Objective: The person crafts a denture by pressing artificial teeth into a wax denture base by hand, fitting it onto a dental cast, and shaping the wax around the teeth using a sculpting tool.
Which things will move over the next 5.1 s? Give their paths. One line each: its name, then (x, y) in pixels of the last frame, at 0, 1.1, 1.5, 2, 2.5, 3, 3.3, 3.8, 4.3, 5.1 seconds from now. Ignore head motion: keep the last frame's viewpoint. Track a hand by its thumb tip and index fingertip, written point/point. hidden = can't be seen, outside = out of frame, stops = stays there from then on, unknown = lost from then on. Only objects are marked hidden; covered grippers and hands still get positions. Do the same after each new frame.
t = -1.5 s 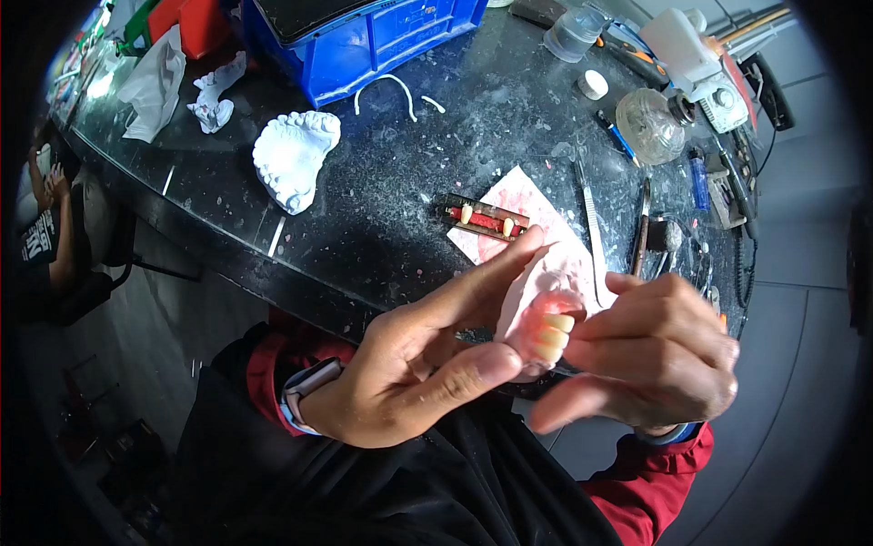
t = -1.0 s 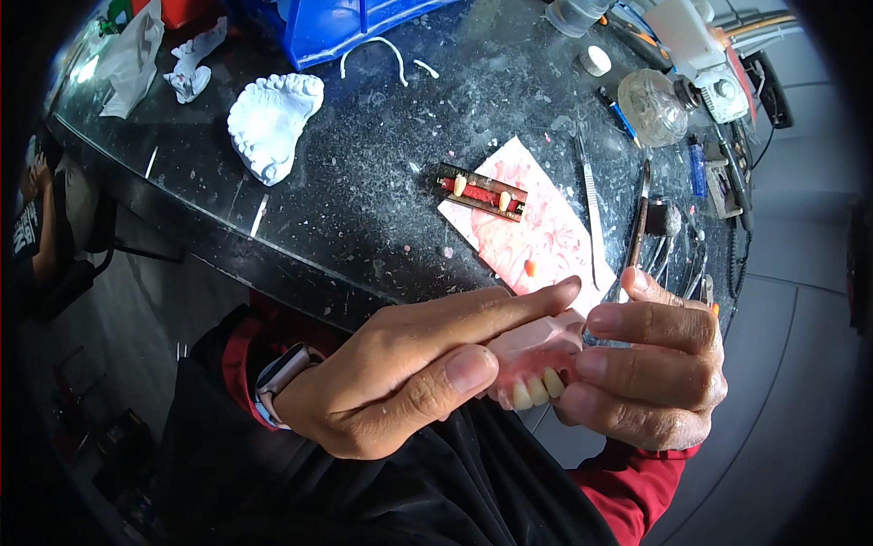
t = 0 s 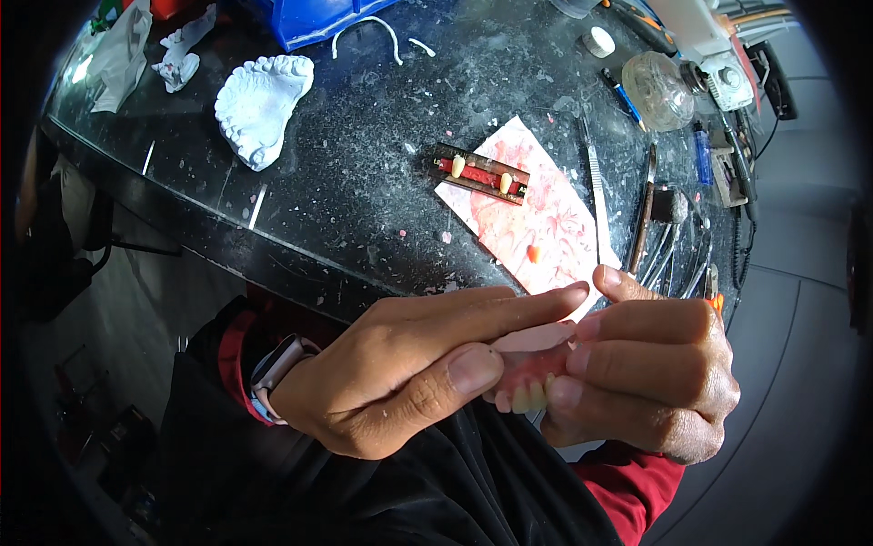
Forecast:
pink dental cast with wax denture: (529, 364) (530, 343) (531, 347) (534, 342) (527, 361) (525, 384) (521, 385) (513, 377) (518, 371) (521, 366)
ivory artificial tooth: (551, 390) hidden hidden hidden (551, 379) (551, 405) (551, 409) (544, 397) (546, 391) (548, 382)
left hand: (480, 366)/(555, 292) (485, 325)/(534, 298) (482, 337)/(531, 294) (487, 327)/(533, 291) (493, 354)/(553, 296) (481, 389)/(550, 308) (476, 391)/(541, 298) (463, 389)/(536, 298) (461, 365)/(533, 298) (475, 333)/(533, 326)
right hand: (523, 376)/(561, 399) (508, 355)/(541, 357) (534, 346)/(544, 366) (531, 339)/(553, 353) (529, 383)/(566, 391) (524, 397)/(567, 407) (527, 407)/(554, 423) (506, 409)/(545, 411) (493, 394)/(533, 401) (509, 408)/(557, 387)

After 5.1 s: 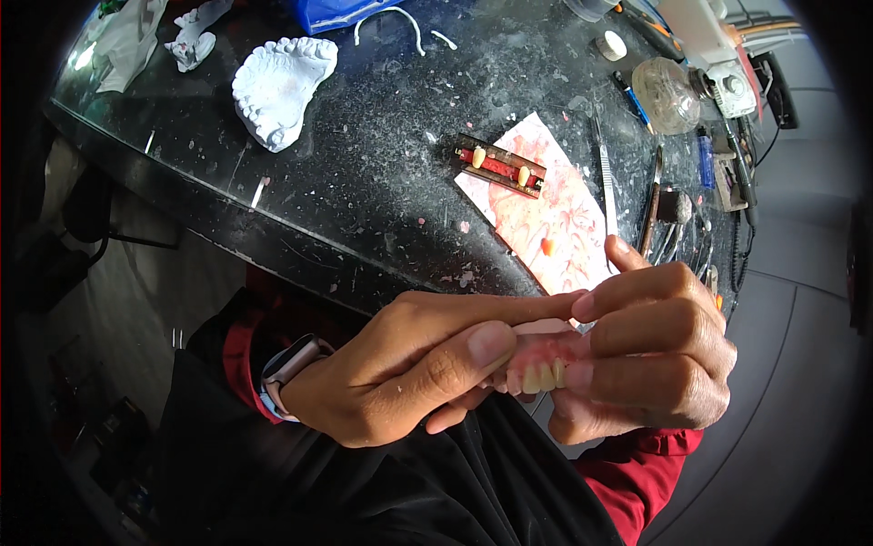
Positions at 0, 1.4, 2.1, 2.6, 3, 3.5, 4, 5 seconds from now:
pink dental cast with wax denture: (540, 352) (498, 342) (497, 318) (549, 250) (570, 182) (565, 86) (546, 92) (527, 89)
metal wax sculpting knife with brown handle: (654, 205) (654, 205) (654, 205) (661, 213) (794, 241) (764, 164) (756, 163) (750, 166)
ivory artificial tooth: (561, 373) (547, 239) stops
left hand: (501, 316)/(547, 316) (453, 330)/(543, 276) (443, 322)/(532, 256) (499, 187)/(576, 230) (546, 100)/(588, 202) (557, 114)/(594, 37) (525, 122)/(568, 41) (523, 71)/(553, 85)
right hand: (529, 396)/(578, 372) (634, 246)/(656, 247) (616, 227)/(616, 213) (670, 260)/(651, 242) (762, 231)/(776, 227) (767, 187)/(760, 165) (751, 173)/(750, 159) (742, 179)/(745, 164)

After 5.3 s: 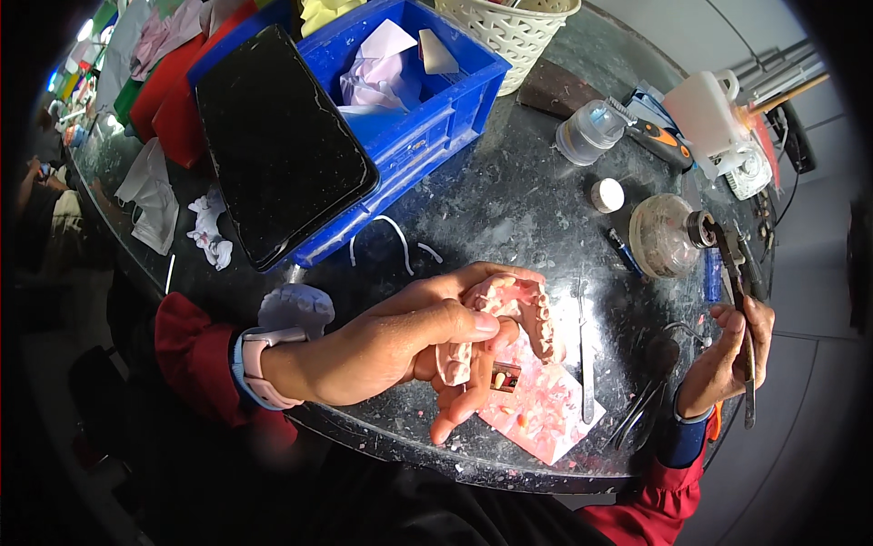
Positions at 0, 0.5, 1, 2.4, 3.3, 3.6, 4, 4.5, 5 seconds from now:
pink dental cast with wax denture: (501, 321) (493, 293) (505, 290) (513, 317) (514, 316) (515, 320) (514, 323) (512, 325) (508, 314)
metal wax sculpting knife with brown handle: (742, 317) (741, 318) (748, 319) (743, 314) (616, 392) (578, 395) (573, 396) (574, 392) (611, 401)
left hand: (486, 327)/(532, 289) (474, 313)/(512, 256) (484, 334)/(518, 242) (478, 329)/(529, 267) (487, 328)/(532, 275) (486, 336)/(530, 276) (487, 339)/(531, 279) (486, 337)/(531, 279) (478, 322)/(516, 261)
right hand: (739, 314)/(746, 296) (732, 317)/(741, 303) (742, 314)/(749, 298) (742, 309)/(746, 290) (587, 430)/(626, 418) (562, 438)/(590, 415) (562, 433)/(582, 417) (566, 422)/(584, 418) (583, 432)/(612, 420)

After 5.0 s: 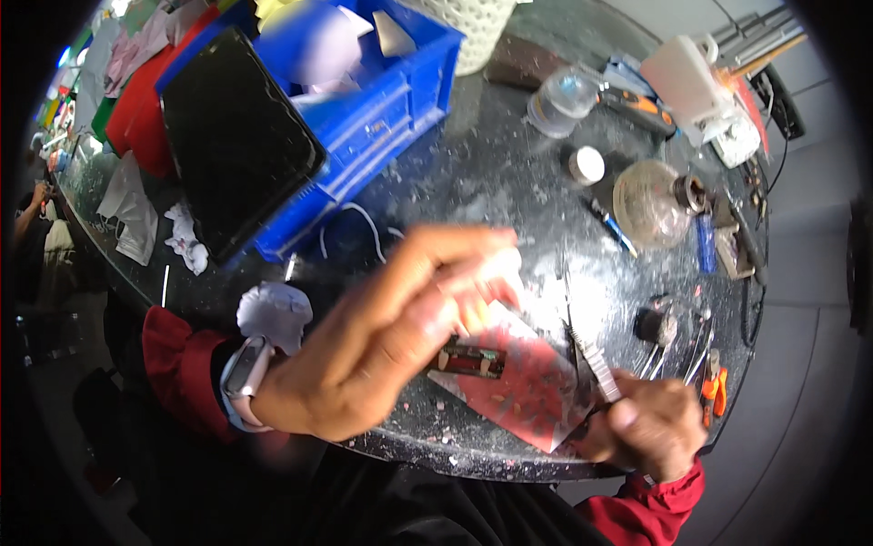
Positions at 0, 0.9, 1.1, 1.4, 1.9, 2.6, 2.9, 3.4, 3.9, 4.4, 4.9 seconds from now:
pink dental cast with wax denture: (480, 291) (441, 284) (504, 293) (491, 369) (516, 396) (505, 406) (506, 400) (513, 412) stops
metal wax sculpting knife with brown handle: (606, 384) (612, 310) stops
ivory artificial tooth: (499, 404) (499, 404) (528, 423) (585, 459) (542, 420) (510, 432) (510, 425) (523, 436) stops
left hand: (442, 300)/(488, 234) (389, 276)/(441, 188) (505, 292)/(509, 201) (452, 386)/(522, 315) (476, 412)/(539, 349) (468, 429)/(538, 363) (471, 420)/(536, 356) (475, 431)/(542, 358) (462, 431)/(535, 373) (473, 428)/(538, 371) (470, 432)/(536, 364)
right hand: (579, 418)/(609, 404) (541, 412)/(526, 393) (540, 420)/(549, 405) (558, 463)/(579, 451) (554, 427)/(556, 441) (496, 427)/(526, 426) (498, 431)/(525, 424) (506, 425)/(547, 437) (526, 422)/(522, 455) (509, 442)/(528, 455) (508, 429)/(522, 449)

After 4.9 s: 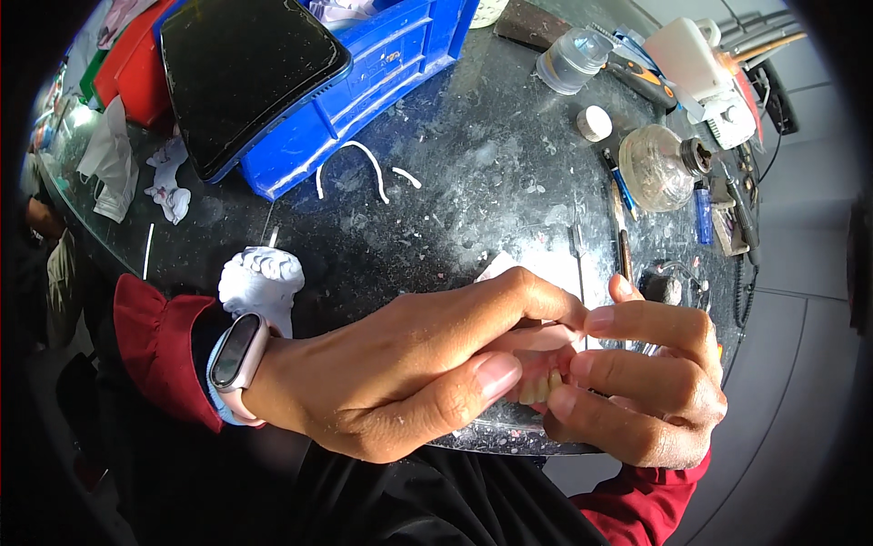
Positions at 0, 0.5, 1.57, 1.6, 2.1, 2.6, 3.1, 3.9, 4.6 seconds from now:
pink dental cast with wax denture: (540, 360) (543, 360) (502, 345) (501, 344) (501, 348) (506, 336) (503, 344) (515, 336) (539, 349)
ivory artificial tooth: (554, 384) (557, 384) hidden hidden hidden hidden hidden hidden (548, 363)
left hand: (500, 386)/(558, 312) (514, 391)/(567, 308) (508, 290)/(545, 304) (505, 289)/(542, 303) (509, 287)/(536, 312) (492, 281)/(546, 290) (501, 281)/(547, 310) (491, 274)/(556, 280) (493, 369)/(556, 297)
right hand: (528, 389)/(553, 406) (522, 379)/(592, 390) (534, 347)/(547, 295) (534, 344)/(546, 294) (539, 334)/(550, 298) (567, 340)/(571, 280) (555, 321)/(562, 297) (568, 334)/(565, 273) (551, 354)/(594, 355)

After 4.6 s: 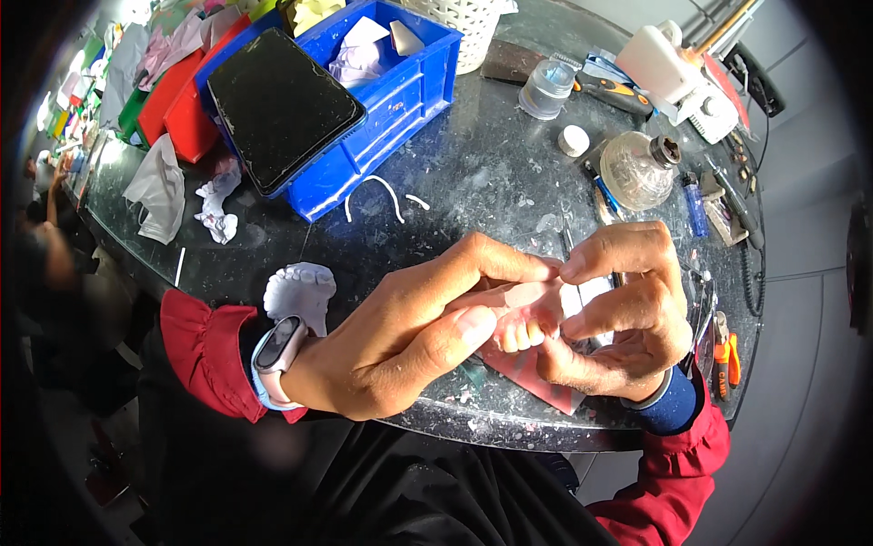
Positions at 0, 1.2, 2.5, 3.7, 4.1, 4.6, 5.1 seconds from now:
pink dental cast with wax denture: (521, 314) (514, 318) (482, 238) (534, 319) (535, 346) (531, 349) (529, 361)
ivory artificial tooth: (535, 332) (524, 339) hidden hidden (564, 375) (556, 364) (542, 383)
left hand: (480, 323)/(533, 274) (477, 313)/(529, 282) (437, 209)/(490, 190) (494, 321)/(538, 287) (496, 355)/(542, 309) (499, 357)/(543, 318) (500, 361)/(544, 331)
right hand: (537, 325)/(568, 314) (527, 332)/(572, 291) (600, 315)/(605, 298) (588, 381)/(606, 366) (543, 391)/(563, 378) (536, 381)/(556, 378) (526, 374)/(563, 362)

